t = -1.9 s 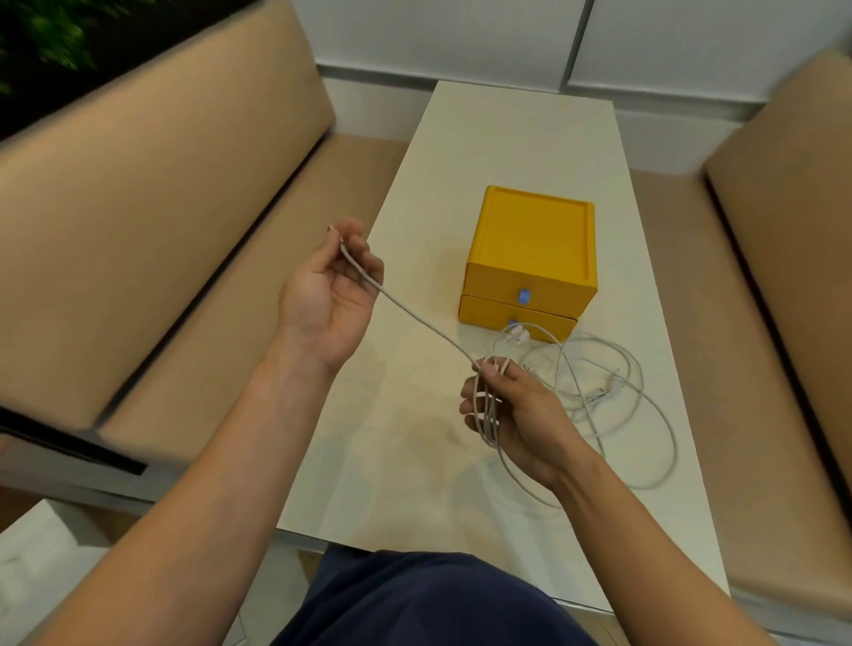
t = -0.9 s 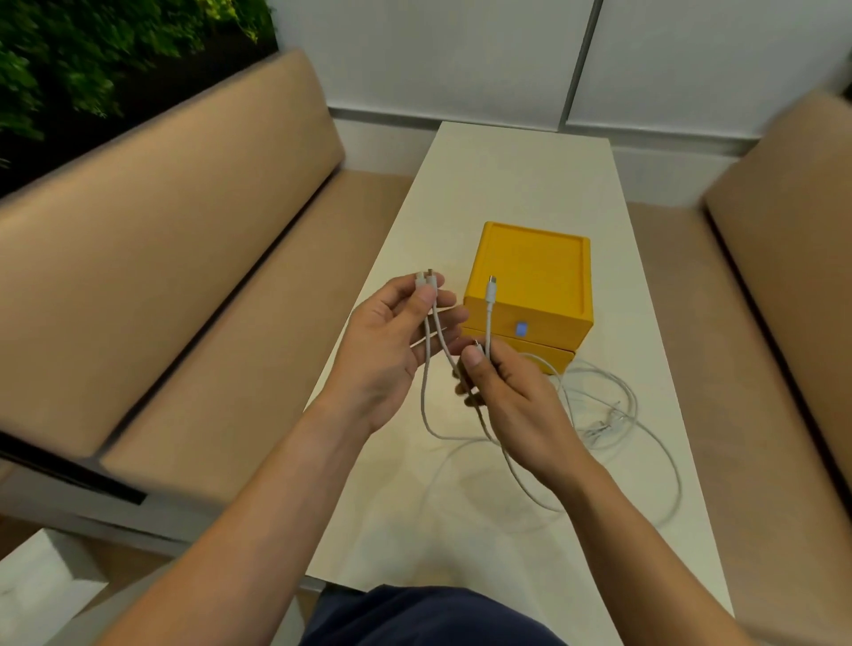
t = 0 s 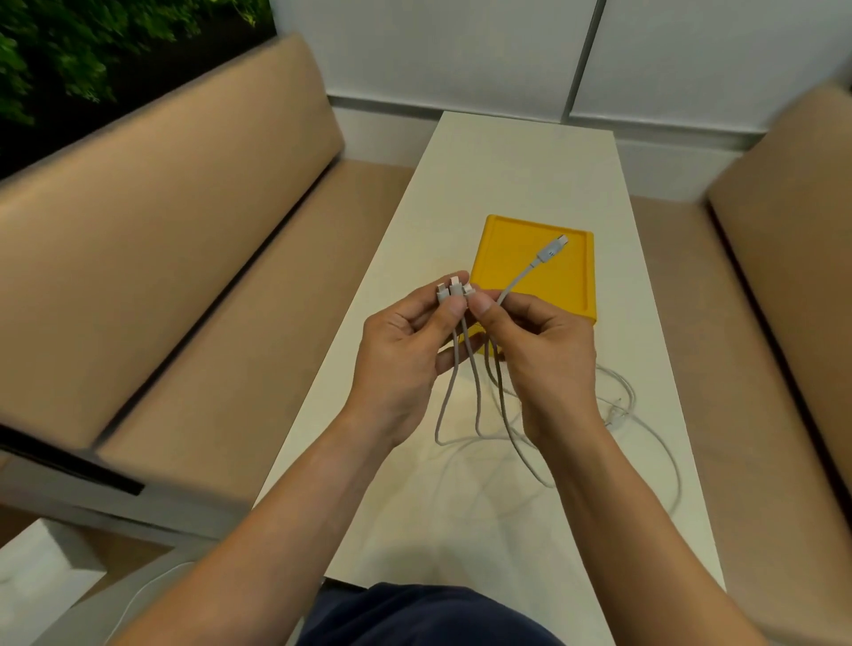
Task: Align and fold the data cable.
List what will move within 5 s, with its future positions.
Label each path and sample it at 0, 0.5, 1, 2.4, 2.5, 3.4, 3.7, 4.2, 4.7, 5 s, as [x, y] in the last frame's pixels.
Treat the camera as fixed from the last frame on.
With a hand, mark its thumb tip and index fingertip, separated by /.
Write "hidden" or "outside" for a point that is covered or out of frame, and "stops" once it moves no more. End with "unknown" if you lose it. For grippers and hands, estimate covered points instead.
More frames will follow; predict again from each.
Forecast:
bunch of white data cables: [506, 433] [475, 432] [518, 422] [494, 425] [493, 426] [476, 405] [494, 409] [491, 414] [503, 417] [511, 447]
left hand: [453, 304]/[465, 284] [459, 322]/[475, 310] [417, 289]/[429, 284] [447, 289]/[471, 281] [442, 288]/[468, 280] [452, 281]/[475, 284] [463, 277]/[490, 272] [470, 299]/[486, 290] [487, 313]/[508, 328] [485, 320]/[505, 320]
right hand: [482, 295]/[477, 285] [472, 325]/[456, 313] [527, 291]/[518, 264] [461, 305]/[460, 292] [459, 304]/[458, 294] [453, 321]/[445, 335] [473, 313]/[454, 340] [464, 335]/[443, 360] [465, 354]/[459, 361] [476, 350]/[469, 383]

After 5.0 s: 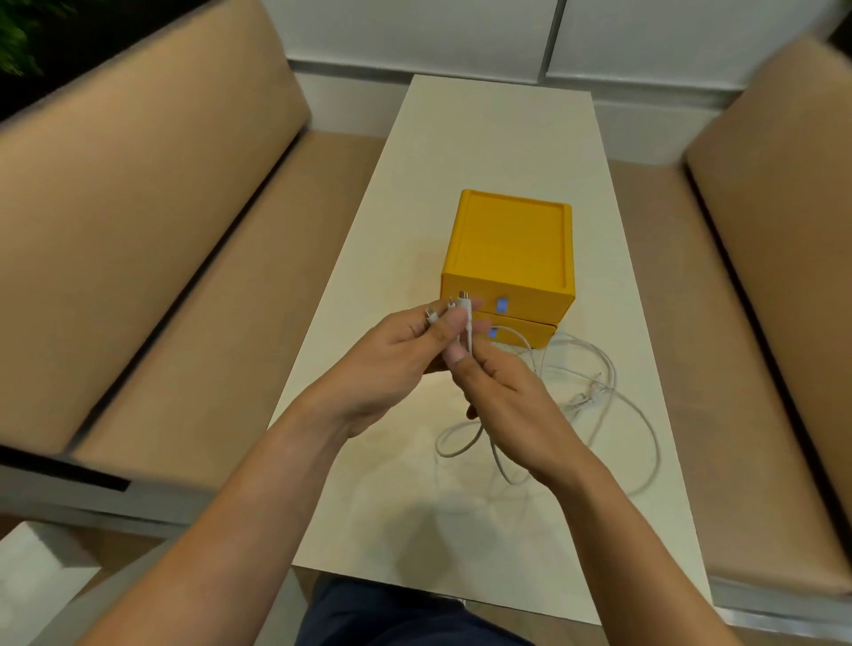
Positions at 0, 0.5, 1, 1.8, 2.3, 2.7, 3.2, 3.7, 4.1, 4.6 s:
bunch of white data cables: [490, 440] [472, 454] [456, 458] [448, 461] [441, 449] [480, 440] [479, 355] [472, 399] [483, 371] [524, 351]
left hand: [458, 310]/[480, 307] [443, 351]/[441, 332] [440, 373]/[432, 335] [446, 370]/[444, 343] [447, 337]/[436, 328] [464, 329]/[472, 323] [288, 214]/[332, 254] [299, 248]/[353, 267] [245, 226]/[290, 273] [361, 240]/[388, 299]
right hand: [450, 342]/[444, 377] [433, 377]/[423, 409] [434, 384]/[423, 404] [416, 387]/[418, 424] [429, 366]/[414, 371] [438, 356]/[436, 395] [503, 376]/[548, 396] [503, 460]/[532, 458] [549, 382]/[545, 377] [590, 305]/[613, 313]

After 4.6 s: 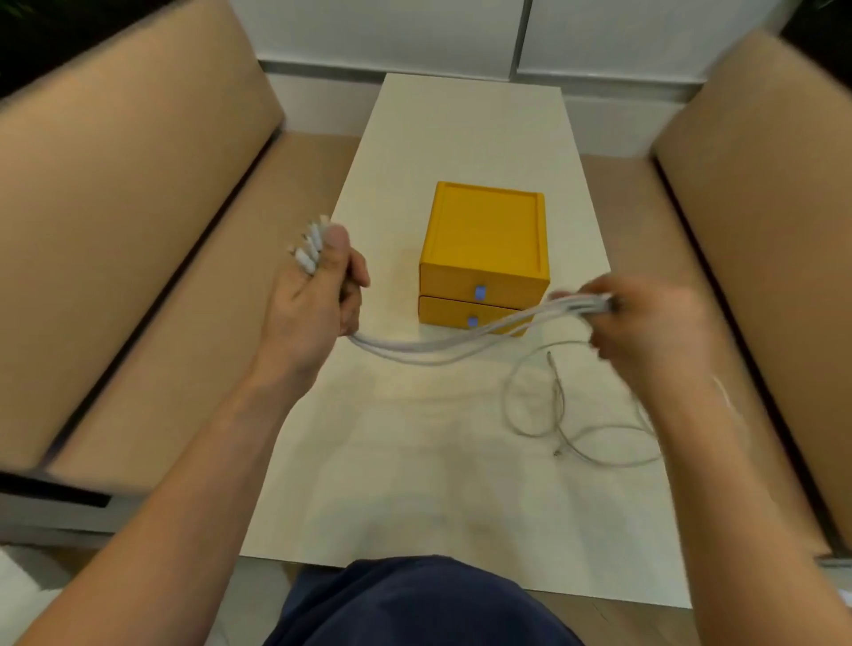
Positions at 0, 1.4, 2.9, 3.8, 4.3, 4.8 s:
bunch of white data cables: [499, 329] [459, 325] [465, 410] [454, 411] [444, 395] [463, 402]
left hand: [333, 225]/[363, 283] [428, 331]/[380, 355] [374, 296]/[381, 285] [377, 278]/[380, 277] [384, 296]/[387, 277] [378, 285]/[391, 276]
right hand: [560, 281]/[583, 290] [492, 394]/[503, 282] [401, 328]/[401, 341] [410, 316]/[403, 320] [410, 319]/[400, 318] [419, 318]/[407, 333]

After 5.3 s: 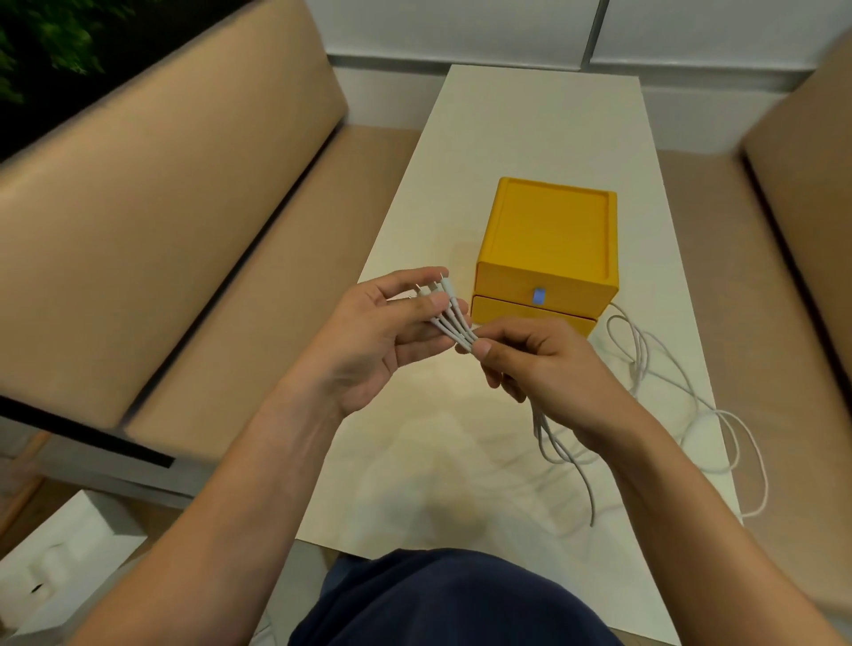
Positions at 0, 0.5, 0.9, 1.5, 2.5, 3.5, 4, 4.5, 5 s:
bunch of white data cables: [541, 426] [568, 431] [586, 413] [569, 416] [557, 450] [586, 307] [474, 335] [468, 345] [482, 327]
left hand: [443, 297]/[451, 276] [435, 311]/[441, 287] [450, 351]/[456, 354] [471, 343]/[457, 367] [449, 367]/[430, 393] [477, 311]/[450, 339] [444, 323]/[428, 350] [428, 337]/[414, 368] [449, 311]/[427, 347]
right hand: [478, 338]/[461, 352] [481, 335]/[484, 358] [474, 331]/[477, 349] [482, 358]/[492, 364] [478, 389]/[475, 393] [663, 292]/[661, 320] [495, 331]/[487, 366] [497, 339]/[499, 364] [512, 321]/[527, 354]

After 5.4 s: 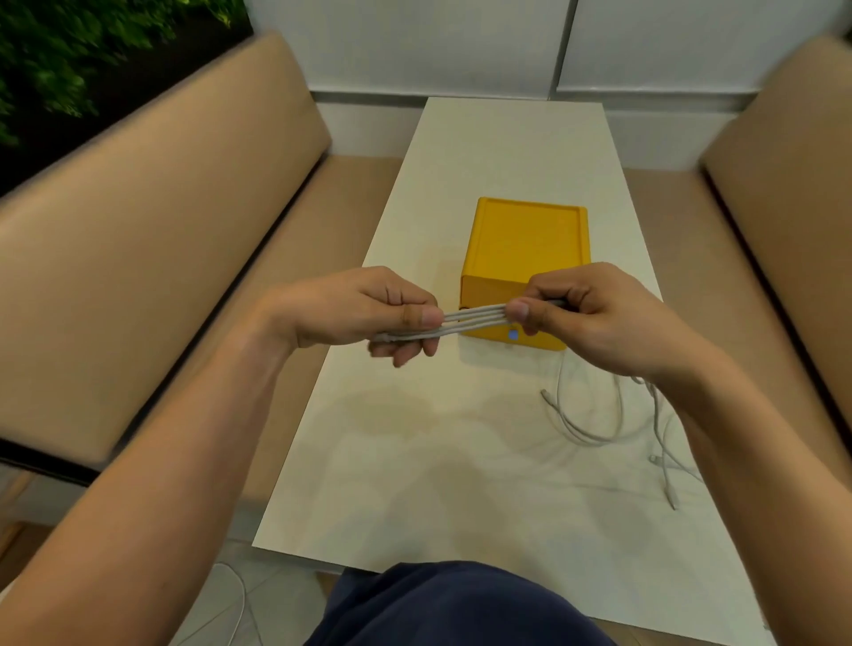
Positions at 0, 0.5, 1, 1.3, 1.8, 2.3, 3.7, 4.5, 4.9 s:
bunch of white data cables: [479, 317] [480, 295] [459, 297] [477, 283] [462, 295] [451, 312] [488, 308] [489, 321] [492, 322]
left hand: [440, 315]/[431, 352] [444, 292]/[430, 325] [428, 298]/[411, 320] [428, 274]/[398, 304] [425, 285]/[397, 316] [426, 298]/[405, 326] [462, 297]/[445, 327] [451, 317]/[440, 343] [452, 317]/[441, 340]
right hand: [510, 305]/[527, 335] [510, 285]/[527, 321] [484, 295]/[511, 333] [489, 301]/[491, 305] [479, 298]/[471, 303] [480, 315]/[493, 330] [515, 305]/[510, 339] [520, 315]/[526, 336] [534, 315]/[547, 350]

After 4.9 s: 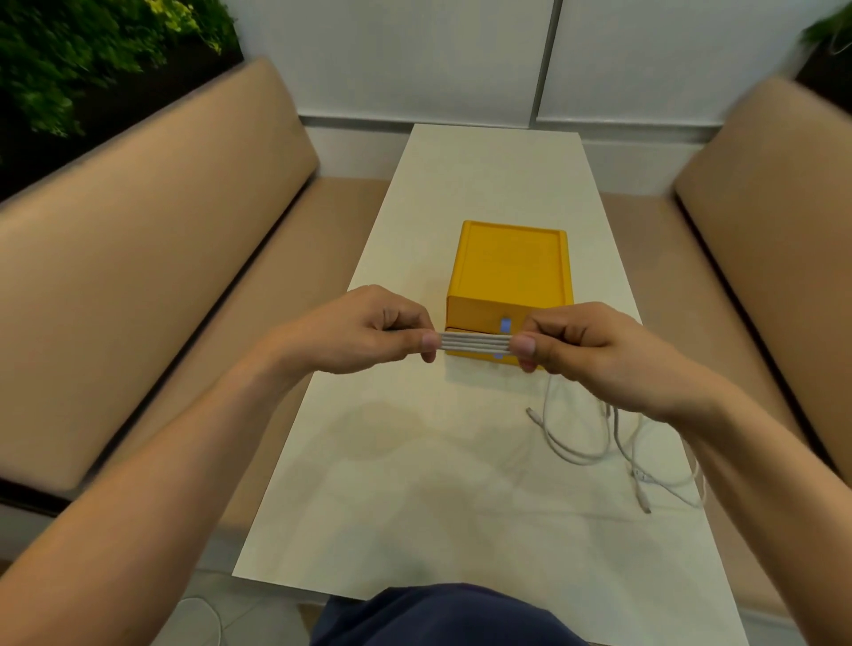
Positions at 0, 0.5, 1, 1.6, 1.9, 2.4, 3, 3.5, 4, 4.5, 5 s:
bunch of white data cables: [477, 342] [467, 334] [463, 337] [473, 349] [489, 353] [506, 323] [475, 384] [451, 367] [445, 354] [452, 343] [462, 326]
left hand: [437, 337]/[427, 360] [434, 327]/[409, 350] [433, 333]/[436, 351] [469, 348]/[466, 372] [469, 345]/[463, 370] [428, 290]/[421, 313] [429, 352]/[419, 379] [420, 356]/[417, 382] [411, 338]/[394, 365] [424, 336]/[415, 368] [441, 326]/[427, 358]
right hand: [516, 336]/[529, 369] [502, 334]/[524, 372] [491, 328]/[513, 358] [478, 346]/[498, 375] [508, 354]/[510, 378] [539, 363]/[572, 388] [508, 414]/[513, 335] [487, 363]/[489, 379] [478, 352]/[487, 381] [483, 334]/[492, 366] [489, 312]/[499, 344]

